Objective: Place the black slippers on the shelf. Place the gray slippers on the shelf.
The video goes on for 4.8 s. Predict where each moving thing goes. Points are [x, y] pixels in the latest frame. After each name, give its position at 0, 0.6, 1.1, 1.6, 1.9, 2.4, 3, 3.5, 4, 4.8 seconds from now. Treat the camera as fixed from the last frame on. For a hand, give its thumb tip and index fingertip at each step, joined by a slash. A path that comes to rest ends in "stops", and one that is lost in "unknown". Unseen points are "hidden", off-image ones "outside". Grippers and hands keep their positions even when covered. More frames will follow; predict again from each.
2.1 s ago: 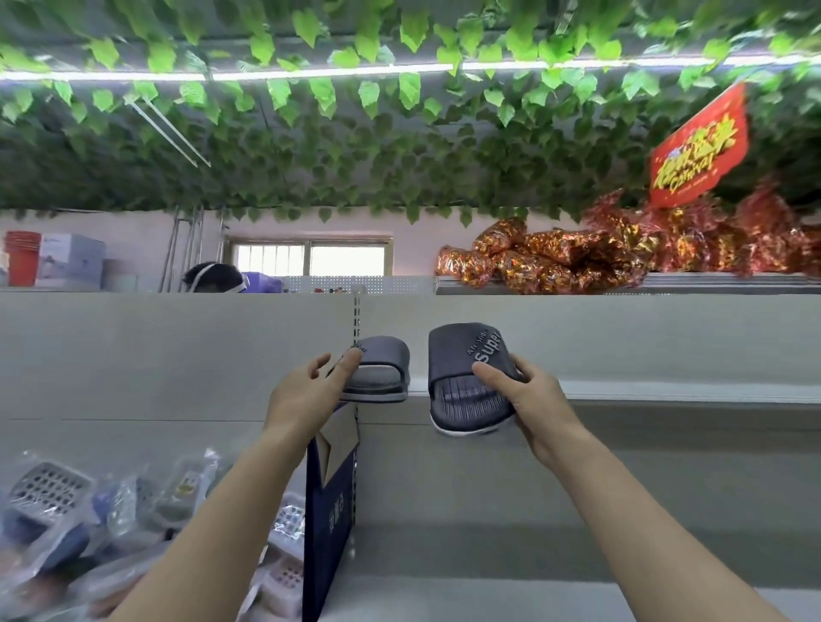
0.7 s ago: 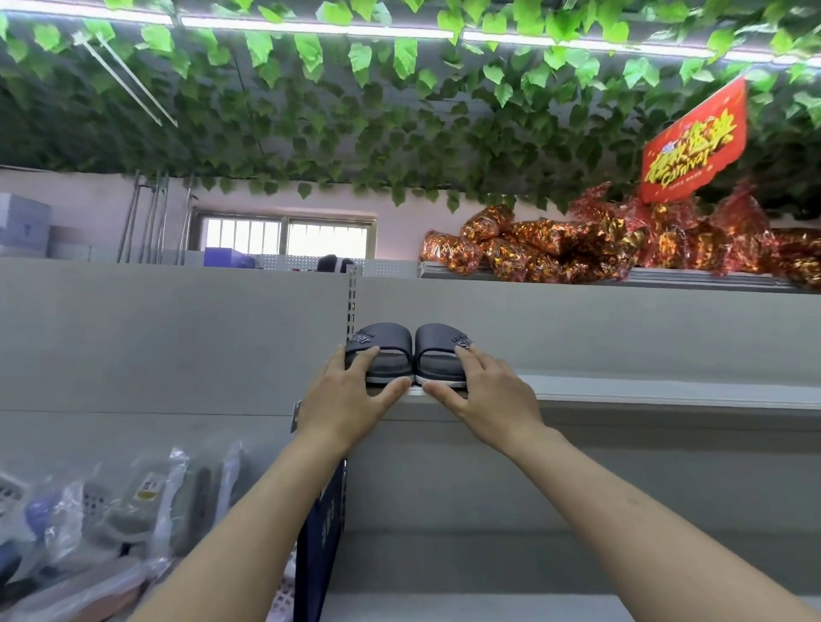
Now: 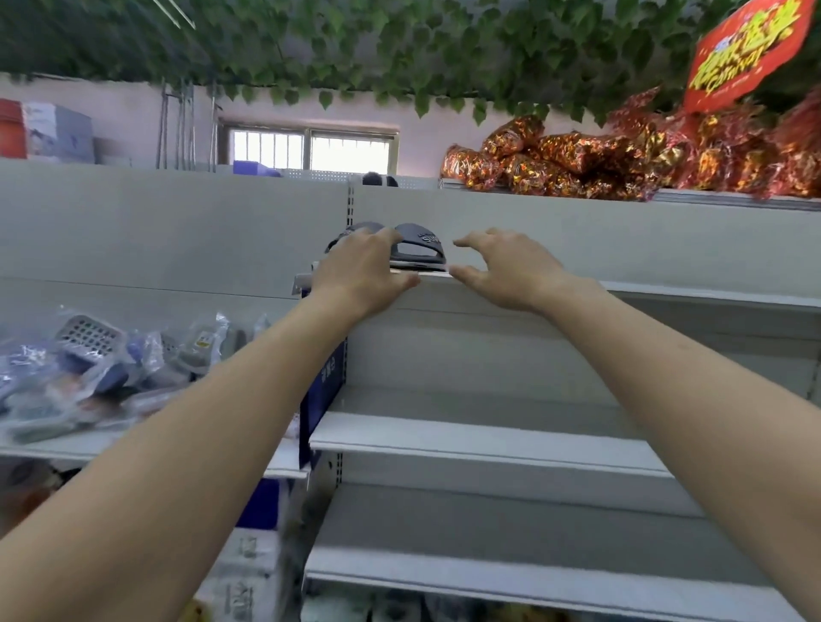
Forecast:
gray slipper with lettering: hidden outside outside outside outside outside outside [595, 573] [567, 345] [505, 258]
gray slipper with lettering: hidden outside outside outside outside outside outside [725, 580] [722, 376] [652, 275]
left hand: [419, 274]/[400, 238] [431, 505]/[405, 460] outside outside outside outside outside outside/[551, 540] [585, 361]/[530, 318] [512, 246]/[495, 264]
right hand: [451, 264]/[455, 238] [477, 489]/[479, 451] outside outside outside outside outside outside/[747, 548] [765, 412]/[747, 350] [679, 290]/[668, 252]

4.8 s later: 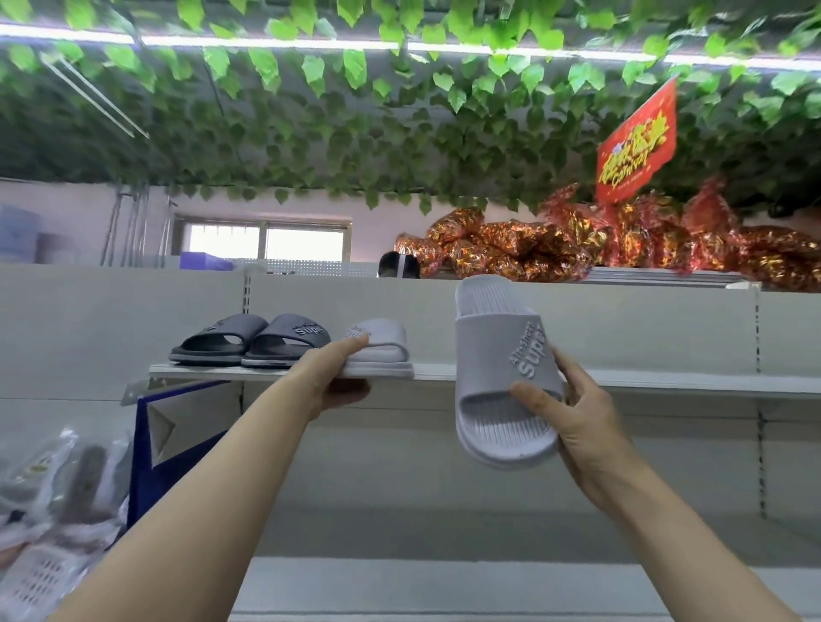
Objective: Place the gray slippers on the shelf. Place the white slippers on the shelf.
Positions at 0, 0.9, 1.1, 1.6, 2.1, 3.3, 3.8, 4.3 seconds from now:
gray slipper with lettering: [505, 369] [445, 345] [434, 344] stops
left hand: [373, 337]/[365, 357] [411, 366]/[380, 333] [400, 364]/[375, 333] [392, 362]/[371, 335] [368, 349]/[349, 305] outside outside outside
right hand: [516, 392]/[530, 340] [423, 367]/[448, 336] [415, 367]/[438, 336] [407, 365]/[428, 335] [412, 337]/[423, 306] outside outside outside

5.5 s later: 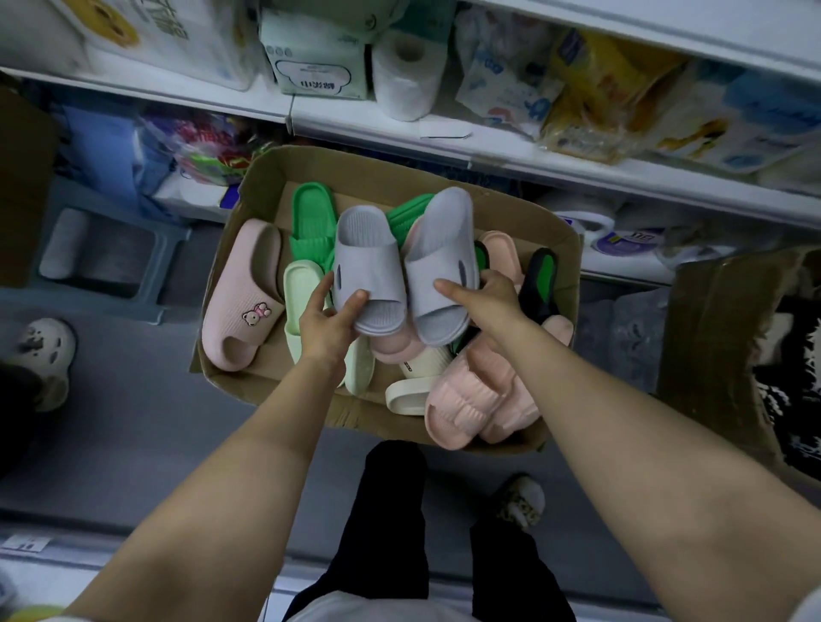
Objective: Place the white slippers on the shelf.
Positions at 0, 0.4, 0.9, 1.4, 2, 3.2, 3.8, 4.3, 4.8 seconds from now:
white slipper with side slot: [369, 269] [461, 242] outside hidden hidden hidden hidden hidden hidden
white slipper with side slot: [441, 265] [569, 243] outside hidden hidden hidden hidden hidden hidden
left hand: [365, 294]/[335, 276] [466, 285]/[428, 247] outside unknown
right hand: [432, 284]/[455, 283] [580, 256]/[612, 217] outside unknown

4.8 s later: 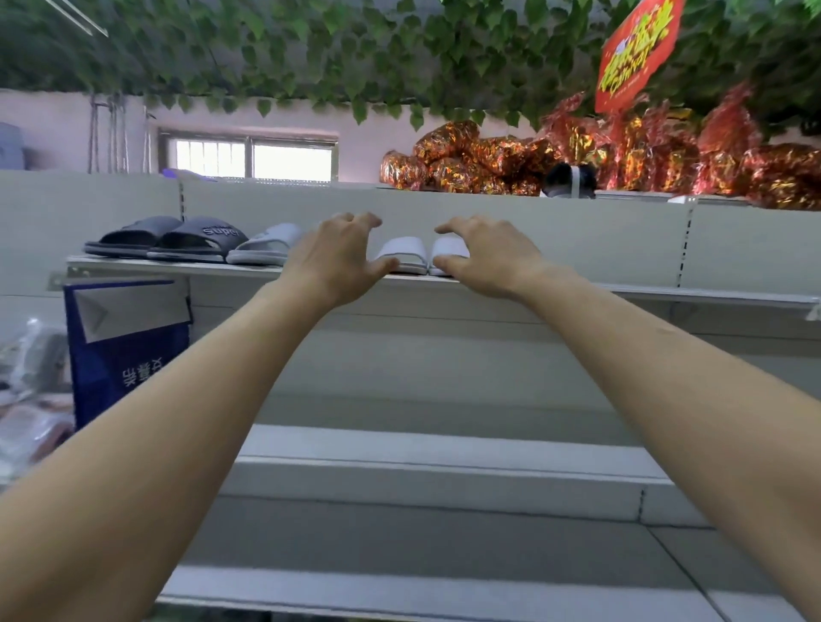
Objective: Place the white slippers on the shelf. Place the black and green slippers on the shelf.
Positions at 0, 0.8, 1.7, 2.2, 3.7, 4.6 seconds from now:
left hand: [397, 258]/[377, 217] [213, 493]/[197, 444] outside outside outside outside
right hand: [436, 254]/[439, 223] [278, 481]/[295, 436] outside outside outside outside

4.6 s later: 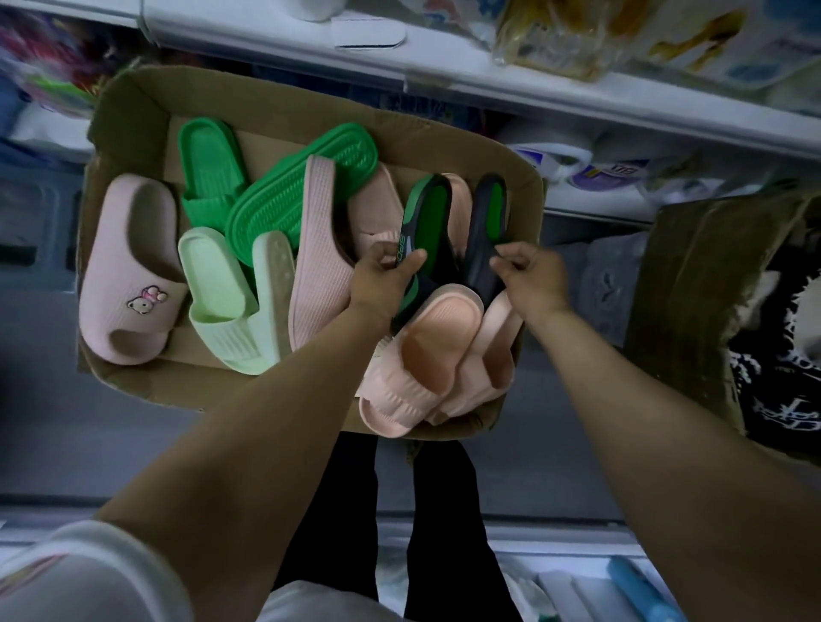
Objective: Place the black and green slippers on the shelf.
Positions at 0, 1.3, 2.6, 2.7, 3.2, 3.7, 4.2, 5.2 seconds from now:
black and green slipper: [422, 244] [320, 321] hidden hidden hidden hidden hidden hidden
black and green slipper: [485, 235] [397, 284] hidden hidden hidden hidden hidden hidden
left hand: [421, 255]/[408, 261] [291, 307]/[318, 312] unknown
right hand: [493, 262]/[495, 253] [378, 291]/[410, 295] unknown

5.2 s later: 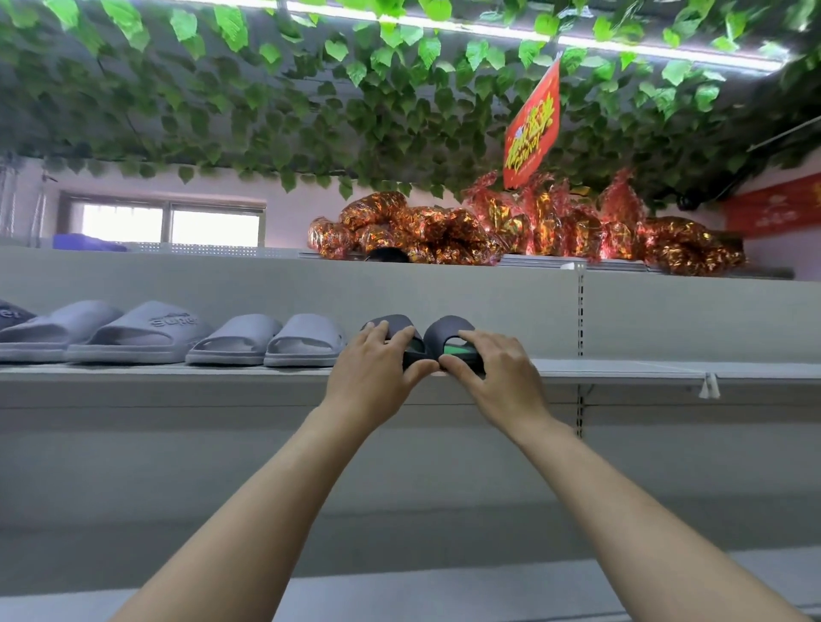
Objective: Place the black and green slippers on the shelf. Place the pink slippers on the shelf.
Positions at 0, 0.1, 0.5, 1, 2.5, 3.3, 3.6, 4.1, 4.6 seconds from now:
black and green slipper: [396, 337] [391, 338] [383, 335] [362, 349] hidden hidden hidden hidden hidden
black and green slipper: [453, 342] [446, 342] [439, 339] [421, 343] hidden hidden hidden hidden hidden
left hand: [434, 360]/[409, 326] [426, 359]/[402, 325] [421, 356]/[402, 327] [341, 359]/[321, 313] outside unknown
right hand: [443, 358]/[460, 338] [434, 356]/[455, 339] [434, 359]/[453, 338] [399, 343]/[415, 322] outside outside outside unknown

